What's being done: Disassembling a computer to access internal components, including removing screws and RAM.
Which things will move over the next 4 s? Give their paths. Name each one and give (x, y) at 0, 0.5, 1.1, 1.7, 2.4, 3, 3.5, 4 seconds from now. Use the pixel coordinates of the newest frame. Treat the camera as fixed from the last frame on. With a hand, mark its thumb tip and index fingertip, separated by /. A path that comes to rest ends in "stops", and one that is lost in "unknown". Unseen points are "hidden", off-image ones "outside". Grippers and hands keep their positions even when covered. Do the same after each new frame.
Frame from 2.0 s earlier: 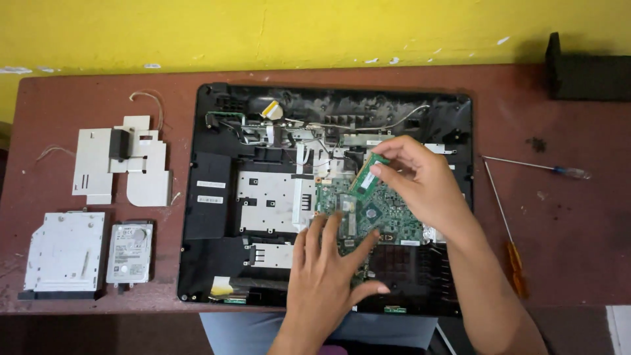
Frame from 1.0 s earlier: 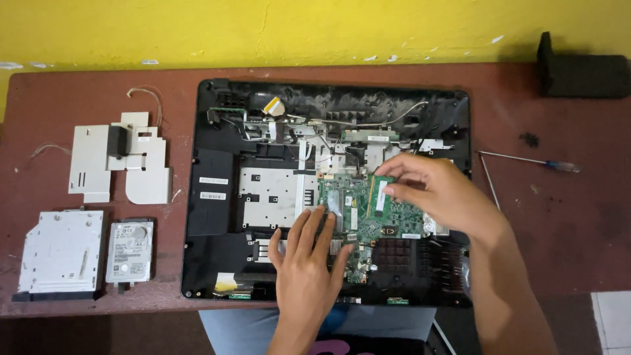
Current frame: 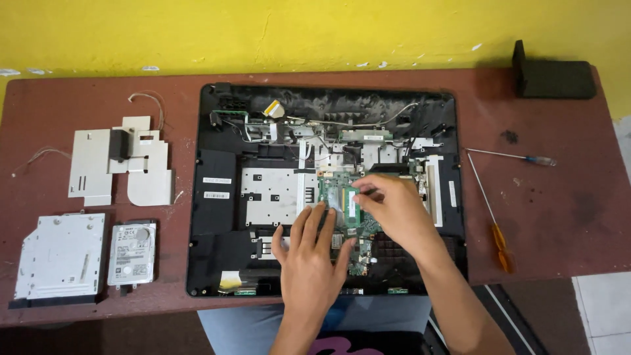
left hand: (351, 239)/(334, 214) (353, 239)/(334, 213) (352, 237)/(333, 213) (354, 239)/(334, 214) (360, 241)/(337, 214) (358, 238)/(328, 208) (354, 240)/(349, 213) (354, 240)/(350, 210)
right hand: (355, 199)/(351, 188) (355, 198)/(354, 190) (354, 197)/(353, 189) (354, 206)/(357, 187) (351, 205)/(355, 190) (368, 216)/(368, 200) (381, 231)/(371, 205) (383, 238)/(359, 209)

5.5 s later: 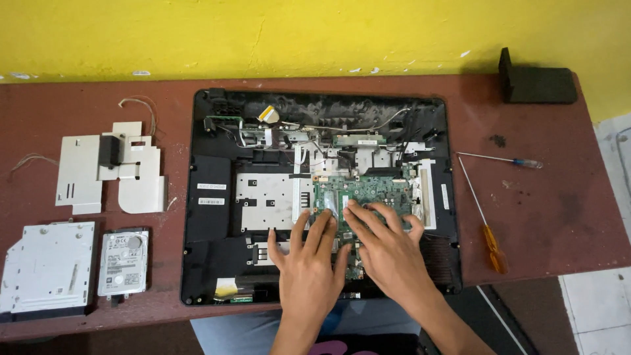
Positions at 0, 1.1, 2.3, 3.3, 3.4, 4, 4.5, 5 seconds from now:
silver coin cell battery: (135, 242) (135, 242) (135, 242) (135, 242) (135, 242) (135, 242) (155, 258) (180, 279)
left hand: (348, 245)/(335, 224) (347, 247)/(337, 221) (348, 248)/(337, 222) (345, 247)/(334, 222) (345, 249)/(335, 222) (329, 267)/(320, 245) (125, 276)/(111, 276) (127, 249)/(124, 250)
right hand: (364, 240)/(346, 211) (370, 236)/(348, 217) (373, 217)/(349, 199) (348, 232)/(346, 207) (348, 232)/(347, 207) (350, 235)/(346, 214) (262, 291)/(256, 265) (275, 308)/(269, 290)

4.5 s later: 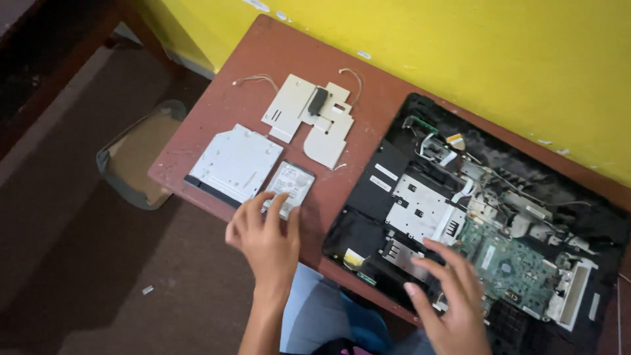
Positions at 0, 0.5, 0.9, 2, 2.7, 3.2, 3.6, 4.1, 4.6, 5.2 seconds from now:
silver coin cell battery: (328, 205) (358, 235) (389, 266) (530, 330) (535, 327) (529, 324) (544, 306) (522, 291) (520, 292) (531, 296)
left hand: (294, 204)/(287, 198) (303, 184)/(303, 184) (384, 264)/(375, 254) (503, 308)/(499, 295) (496, 298)/(498, 282) (491, 295)/(496, 280) (487, 296)/(496, 282) (492, 299)/(494, 278) (497, 303)/(496, 279) (500, 304)/(494, 277)
right hand: (410, 284)/(413, 260) (400, 305)/(400, 287) (429, 312)/(429, 289) (528, 339)/(519, 322) (523, 335)/(527, 316) (525, 331)/(524, 315) (540, 315)/(538, 297) (517, 298)/(519, 284) (514, 298)/(518, 285) (527, 303)/(530, 291)

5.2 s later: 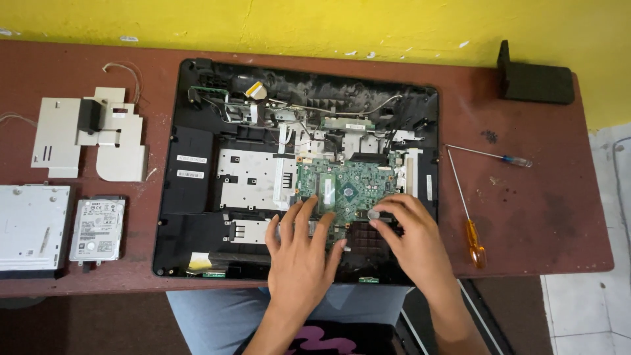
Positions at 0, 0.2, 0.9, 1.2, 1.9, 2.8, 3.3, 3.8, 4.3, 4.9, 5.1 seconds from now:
silver coin cell battery: (374, 214) (374, 214) (366, 214) (399, 209) (401, 215) (394, 215) (368, 212) stops
left hand: (343, 238)/(331, 216) (343, 239)/(331, 215) (343, 239)/(331, 215) (352, 243)/(352, 215) (365, 238)/(363, 211) (358, 235)/(359, 198) (359, 235)/(357, 199) stops
right hand: (373, 222)/(374, 208) (374, 222)/(373, 210) (366, 221)/(365, 210) (400, 219)/(399, 204) (402, 221)/(402, 210) (394, 222)/(395, 209) (370, 218)/(371, 208) (368, 219)/(369, 209) (369, 219)/(370, 208) (372, 219)/(365, 211) (371, 221)/(363, 210)

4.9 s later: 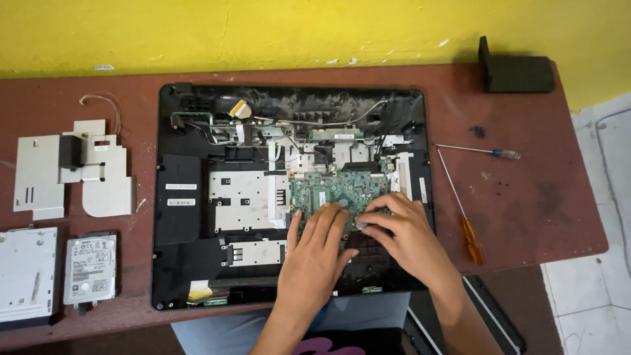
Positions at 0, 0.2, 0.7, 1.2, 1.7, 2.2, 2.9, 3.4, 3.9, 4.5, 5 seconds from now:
left hand: (353, 251)/(346, 215) (354, 252)/(345, 215) (356, 255)/(346, 214) (354, 259)/(360, 225) (354, 257)/(358, 225) (350, 256)/(361, 221) (346, 255)/(360, 224) (351, 252)/(360, 222) (352, 255)/(344, 219) stops
right hand: (365, 230)/(357, 222) (364, 232)/(355, 221) (363, 233)/(360, 219) (368, 233)/(364, 215) (367, 235)/(367, 219) (366, 234)/(364, 212) (380, 251)/(367, 233) (366, 234)/(362, 218) (362, 233)/(365, 231) stops

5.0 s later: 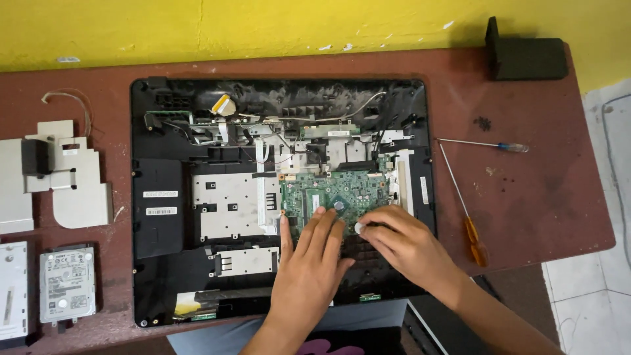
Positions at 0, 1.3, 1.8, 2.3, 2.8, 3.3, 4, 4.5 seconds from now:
right hand: (364, 239)/(361, 233) (360, 238)/(359, 223) (363, 244)/(360, 220) (361, 239)/(355, 222) (357, 235)/(362, 220) stops

